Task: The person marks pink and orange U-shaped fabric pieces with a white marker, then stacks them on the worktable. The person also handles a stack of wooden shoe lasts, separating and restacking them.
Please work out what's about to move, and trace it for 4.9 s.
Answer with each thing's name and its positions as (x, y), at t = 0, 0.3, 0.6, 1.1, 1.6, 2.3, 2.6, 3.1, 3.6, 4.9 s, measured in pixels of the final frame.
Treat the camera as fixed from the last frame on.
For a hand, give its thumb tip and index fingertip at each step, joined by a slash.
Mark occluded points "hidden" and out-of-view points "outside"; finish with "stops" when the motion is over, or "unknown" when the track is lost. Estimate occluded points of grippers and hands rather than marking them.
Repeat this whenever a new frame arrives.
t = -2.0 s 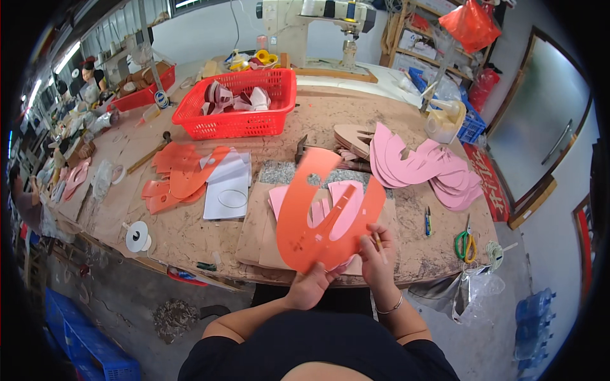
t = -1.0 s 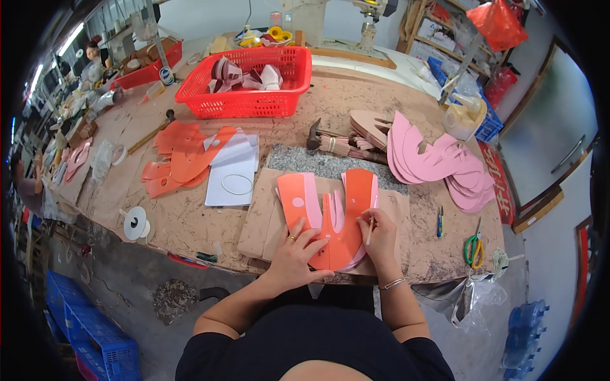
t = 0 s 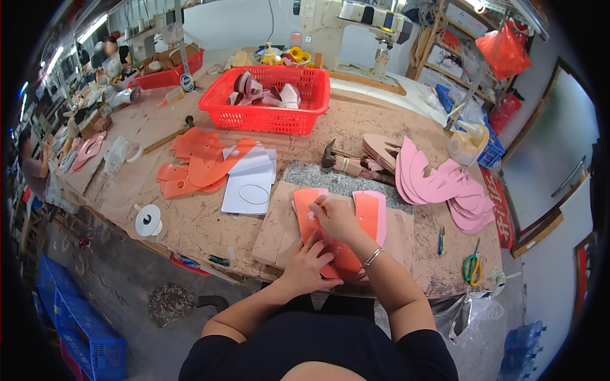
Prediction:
orange U-shaped template: (338, 248) (339, 251) (337, 247) (337, 246) (337, 244) (335, 243) (313, 221) (342, 251) (343, 233) (340, 248)
white marker: (318, 205) (323, 207) (355, 227) (364, 230) (372, 207) (368, 208) (387, 268) (384, 256) (472, 173) (387, 229)
pink U-shaped fabric piece: (381, 219) (381, 219) (381, 219) (381, 219) (381, 219) (381, 219) (381, 219) (336, 248) (455, 154) (434, 189)
left hand: (340, 281)/(335, 255) (340, 281)/(334, 255) (338, 282)/(331, 255) (338, 283)/(329, 257) (337, 282)/(329, 256) (333, 279)/(329, 256) (292, 246)/(294, 234) (295, 252)/(301, 245) (318, 258)/(333, 245) (334, 285)/(335, 258)
right hand: (312, 204)/(316, 206) (324, 206)/(326, 211) (344, 230)/(346, 235) (361, 223)/(358, 230) (364, 207)/(365, 209) (365, 207)/(365, 208) (369, 249)/(375, 243) (347, 262)/(357, 260) (456, 170)/(462, 167) (368, 241)/(378, 232)

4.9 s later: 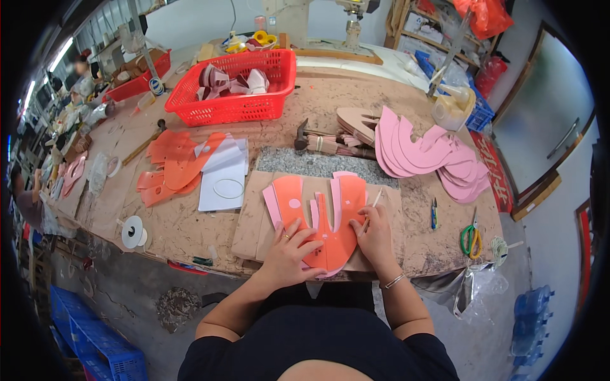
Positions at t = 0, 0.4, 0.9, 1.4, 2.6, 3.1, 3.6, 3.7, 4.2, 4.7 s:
orange U-shaped template: (324, 232) (324, 232) (322, 234) (324, 234) (323, 231) (283, 219) (225, 208) (239, 215) (318, 243) (319, 239)
white marker: (373, 208) (325, 197) (311, 194) (336, 200) (354, 188) (358, 254) (409, 169) (453, 135) (394, 188) (361, 223)
pink U-shaped fabric piece: (315, 217) (315, 217) (315, 217) (315, 217) (315, 217) (321, 246) (346, 171) (401, 122) (421, 161) (421, 161)
left hand: (322, 273)/(319, 245) (324, 271)/(321, 243) (323, 271)/(322, 244) (323, 270)/(320, 245) (322, 272)/(317, 245) (230, 226)/(233, 218) (170, 237)/(166, 226) (195, 245)/(191, 235) (317, 289)/(316, 273) (319, 282)/(311, 248)
right hand: (354, 222)/(362, 212) (329, 197)/(327, 194) (298, 193)/(302, 197) (325, 198)/(328, 206) (353, 184)/(352, 187) (344, 263)/(349, 252) (397, 181)/(397, 175) (444, 130)/(444, 128) (377, 200)/(388, 183) (342, 241)/(352, 218)

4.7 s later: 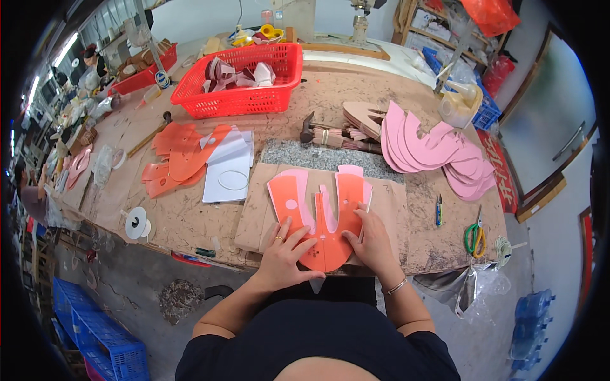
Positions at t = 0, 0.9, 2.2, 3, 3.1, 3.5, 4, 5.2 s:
orange U-shaped template: (322, 232) (323, 231) (321, 231) (321, 230) (321, 229) (320, 229) (210, 177) (326, 234)
white marker: (365, 217) (321, 197) (336, 209) (349, 189) (350, 189) (397, 202) hidden (389, 208)
pink U-shaped fabric piece: (303, 200) (303, 200) (303, 200) (303, 200) (303, 200) (303, 200) (323, 231) (413, 155)
left hand: (322, 275)/(314, 241) (325, 273)/(317, 239) (326, 272)/(316, 240) (324, 271)/(316, 240) (324, 270)/(316, 240) (316, 265)/(310, 243) (202, 222)/(200, 203) (306, 267)/(311, 257)
right hand: (345, 235)/(356, 212) (324, 196)/(320, 191) (324, 213)/(330, 221) (349, 181)/(349, 185) (347, 183)/(347, 186) (378, 193)/(376, 192) (353, 242)/(349, 237) (360, 228)/(378, 206)

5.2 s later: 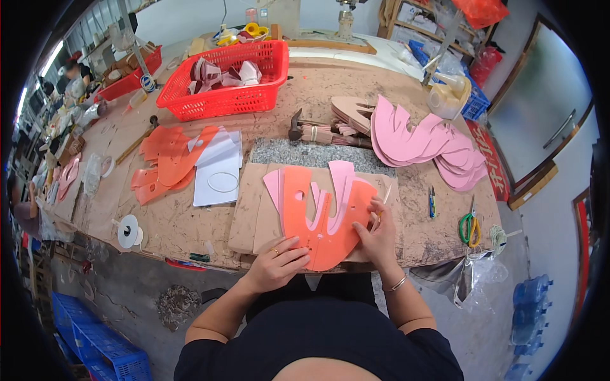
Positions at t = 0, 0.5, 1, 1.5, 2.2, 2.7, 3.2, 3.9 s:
white marker: (383, 203) (374, 195) (377, 193) (377, 194) (353, 191) (307, 179) (330, 215) (358, 196)
left hand: (302, 266)/(307, 256) (310, 273)/(312, 233) (313, 270)/(313, 233) (320, 272)/(317, 235) stops
right hand: (355, 223)/(372, 201) (347, 222)/(360, 199) (349, 220)/(363, 198) (350, 219)/(364, 198) (338, 189)/(334, 182) (297, 183)/(304, 186) (323, 211)/(329, 219) (358, 184)/(358, 191)

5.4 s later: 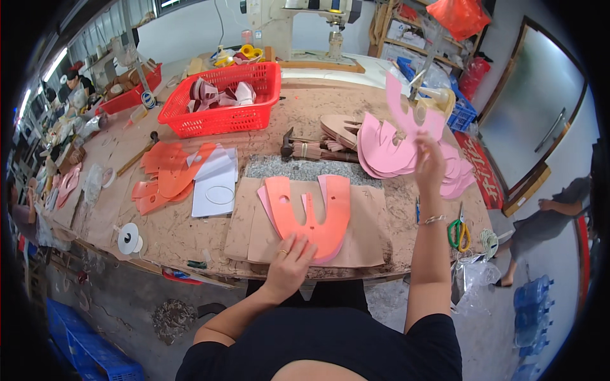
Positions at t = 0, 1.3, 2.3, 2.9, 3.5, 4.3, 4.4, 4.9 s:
orange U-shaped template: (312, 224) (313, 230) (315, 230) (311, 230) (313, 231) (313, 227) (313, 230) (235, 166)
white marker: (422, 152) (353, 202) (327, 207) (326, 216) (325, 214) (335, 188) (349, 184) (333, 254)
pink U-shaped fabric piece: (412, 124) (393, 161) stops
left hand: (309, 259)/(312, 244) (318, 265)/(319, 251) (320, 264)/(321, 251) (319, 264)/(320, 251) (320, 265)/(320, 251) (318, 265)/(319, 252) (313, 269)/(316, 256) (216, 213)/(214, 200)
right hand: (417, 144)/(421, 137) (337, 197)/(338, 184) (319, 203)/(320, 209) (320, 213)/(319, 219) (317, 215)/(319, 220) (335, 184)/(336, 187) (347, 183)/(347, 185) (333, 258)/(330, 251)

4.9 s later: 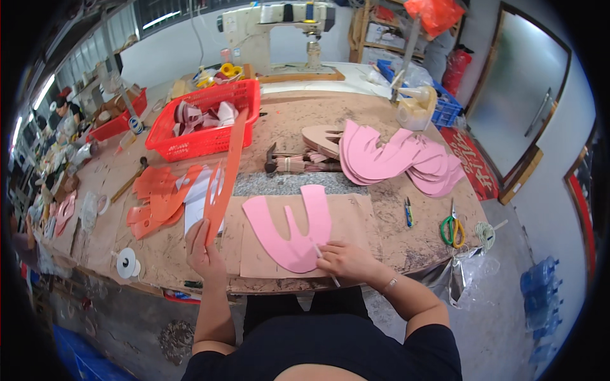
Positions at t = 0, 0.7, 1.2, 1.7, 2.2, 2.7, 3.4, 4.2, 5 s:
orange U-shaped template: (223, 186) (262, 216) (257, 228) stops
white marker: (325, 264) (456, 134) (435, 156) (414, 177) (393, 196) (391, 214) (356, 193) (315, 169) (227, 161)
pink U-shaped fabric piece: (297, 243) (409, 133) (374, 162) (372, 165) hidden hidden hidden hidden hidden
stack of pink U-shaped fabric pieces: (371, 169) (371, 169) (373, 164) (370, 167) (350, 182) (333, 206) (325, 209) (178, 222) (200, 198)
left hand: (206, 234)/(203, 221) (299, 235)/(294, 199) (349, 153)/(347, 158) (357, 169)/(354, 162) (304, 178)/(322, 169) (295, 214)/(301, 194) (307, 258)/(308, 223) (173, 239)/(166, 213) (216, 217)/(214, 188)
right hand: (325, 268)/(321, 261) (443, 129)/(448, 130) (394, 170)/(404, 170) (385, 169)/(398, 172) (371, 196)/(390, 185) (366, 215)/(400, 196) (373, 209)/(372, 193) (299, 185)/(302, 179) (225, 194)/(225, 186)

